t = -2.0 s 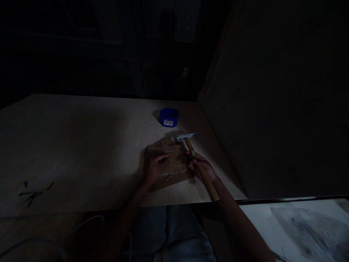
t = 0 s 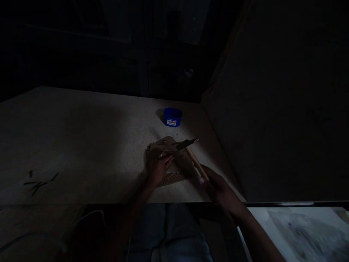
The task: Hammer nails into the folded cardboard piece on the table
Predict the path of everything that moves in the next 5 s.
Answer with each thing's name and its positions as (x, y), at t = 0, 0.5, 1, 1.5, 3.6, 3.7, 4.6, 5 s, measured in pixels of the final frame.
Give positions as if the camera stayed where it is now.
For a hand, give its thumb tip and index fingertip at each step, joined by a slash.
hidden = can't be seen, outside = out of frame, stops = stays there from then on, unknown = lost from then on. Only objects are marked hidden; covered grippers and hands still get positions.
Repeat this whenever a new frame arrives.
wooden-handled hammer: (198, 166) (188, 172) (192, 169) (188, 170) (199, 155) (199, 155) (200, 156) (203, 155)
small dark nail: (35, 186) (35, 186) (35, 186) (35, 186) hidden (21, 199) (140, 158) (162, 154)
right hand: (199, 177)/(193, 164) (187, 182)/(184, 170) (191, 181)/(186, 168) (190, 180)/(184, 169) (196, 156)/(194, 149) (196, 156)/(195, 148) (198, 154)/(196, 146) (203, 151)/(202, 145)

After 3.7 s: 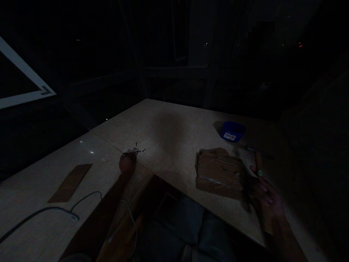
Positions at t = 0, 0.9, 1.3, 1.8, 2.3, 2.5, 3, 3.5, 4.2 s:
wooden-handled hammer: (261, 180) (264, 181) (268, 182) (261, 179) (251, 178) (249, 179) (249, 178) (249, 179) (256, 188)
small dark nail: (133, 154) (200, 156) (219, 159) (223, 158) (224, 165) (227, 166) (225, 165) (225, 166) (220, 166)
left hand: (135, 154)/(135, 155) (199, 159)/(197, 156) (221, 164)/(214, 162) (224, 164)/(220, 158) (223, 167)/(222, 167) (224, 168)/(225, 169) (220, 166)/(224, 168) (224, 169)/(226, 168) (220, 169)/(224, 170)
right hand: (257, 179)/(256, 170) (261, 178)/(260, 168) (270, 178)/(269, 170) (259, 176)/(256, 169) (245, 176)/(244, 170) (243, 176)/(242, 170) (242, 177)/(242, 171) (242, 178)/(242, 171) (254, 195)/(245, 185)

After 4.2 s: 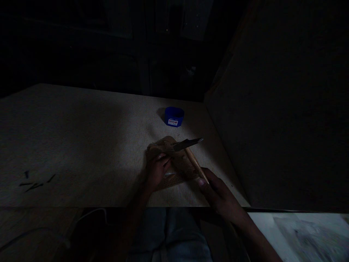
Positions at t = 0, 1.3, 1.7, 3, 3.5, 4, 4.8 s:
wooden-handled hammer: (200, 172) (193, 172) (198, 172) (197, 168) (197, 168) (195, 167) (192, 168)
small dark nail: outside outside outside outside outside (51, 182) (167, 157)
left hand: (171, 160)/(174, 159) (171, 160)/(173, 161) (170, 160)/(173, 161) outside outside (51, 185)/(58, 180) (168, 157)/(168, 156)
right hand: (199, 180)/(192, 171) (190, 179)/(185, 175) (193, 173)/(189, 171) (191, 167)/(190, 163) (192, 167)/(190, 162) (191, 166)/(189, 162) (187, 165)/(186, 161)

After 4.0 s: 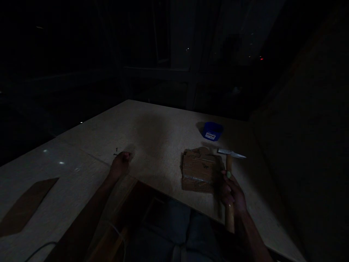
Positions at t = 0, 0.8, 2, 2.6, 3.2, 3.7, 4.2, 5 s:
wooden-handled hammer: (229, 180) (226, 181) (229, 184) (220, 185) (218, 186) (225, 183) (226, 180) (231, 182)
small dark nail: (129, 155) (203, 162) (205, 165) (202, 165) (203, 167) (202, 166) (204, 166) hidden
left hand: (129, 157)/(131, 156) (202, 164)/(202, 164) (202, 166)/(205, 166) (202, 167)/(205, 168) (202, 167)/(204, 169) (202, 167)/(205, 167) (202, 168)/(204, 165) (130, 163)/(128, 157)
right hand: (225, 177)/(223, 174) (220, 176)/(219, 173) (225, 177)/(221, 177) (217, 189)/(212, 183) (217, 192)/(212, 185) (220, 187)/(216, 182) (223, 171)/(220, 169) (227, 178)/(224, 173)

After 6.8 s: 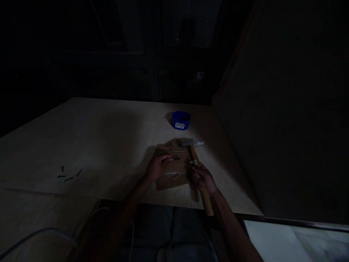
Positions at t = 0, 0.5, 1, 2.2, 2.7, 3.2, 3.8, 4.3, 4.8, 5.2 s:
wooden-handled hammer: (197, 170) (198, 169) (197, 169) (188, 177) (192, 174) (196, 175) (200, 177) (205, 179) stops
small dark nail: (69, 179) (69, 179) (69, 179) (69, 179) (69, 179) (69, 179) (69, 179) (69, 179) (62, 184) (75, 177)
left hand: (171, 158)/(174, 159) (173, 159)/(176, 158) (173, 160)/(175, 159) (173, 161)/(175, 162) (172, 162)/(175, 161) (173, 161)/(176, 160) (172, 162)/(173, 156) (125, 160)/(126, 155) (64, 185)/(71, 180) (73, 180)/(77, 178)
right hand: (193, 167)/(191, 163) (192, 167)/(191, 163) (192, 167)/(191, 163) (187, 182)/(183, 175) (189, 183)/(185, 173) unknown

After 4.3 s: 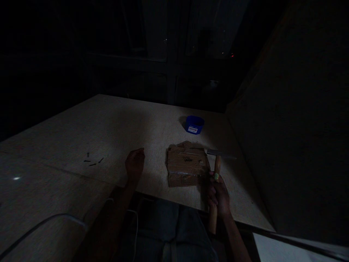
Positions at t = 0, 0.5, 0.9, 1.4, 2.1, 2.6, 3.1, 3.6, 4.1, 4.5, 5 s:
wooden-handled hammer: (216, 183) (216, 183) (216, 185) (216, 182) (214, 182) (214, 181) (210, 179) (208, 178) (201, 176) (200, 176) (208, 178)
small dark nail: (93, 164) (88, 168) (99, 163) (169, 154) (184, 158) (183, 159) stops
left hand: (142, 154)/(143, 150) (90, 168)/(95, 165) (97, 166)/(100, 164) (171, 156)/(169, 154) (183, 159)/(184, 158) (183, 160)/(184, 159) (184, 161)/(185, 160) stops
right hand: (212, 178)/(210, 174) (210, 180)/(209, 176) (210, 179)/(209, 175) (212, 178)/(210, 174) (210, 177)/(209, 173) (209, 176)/(208, 173) (204, 178)/(202, 174) (204, 188)/(200, 174) (198, 185)/(194, 176) (197, 184)/(193, 173) (204, 184)/(201, 174)

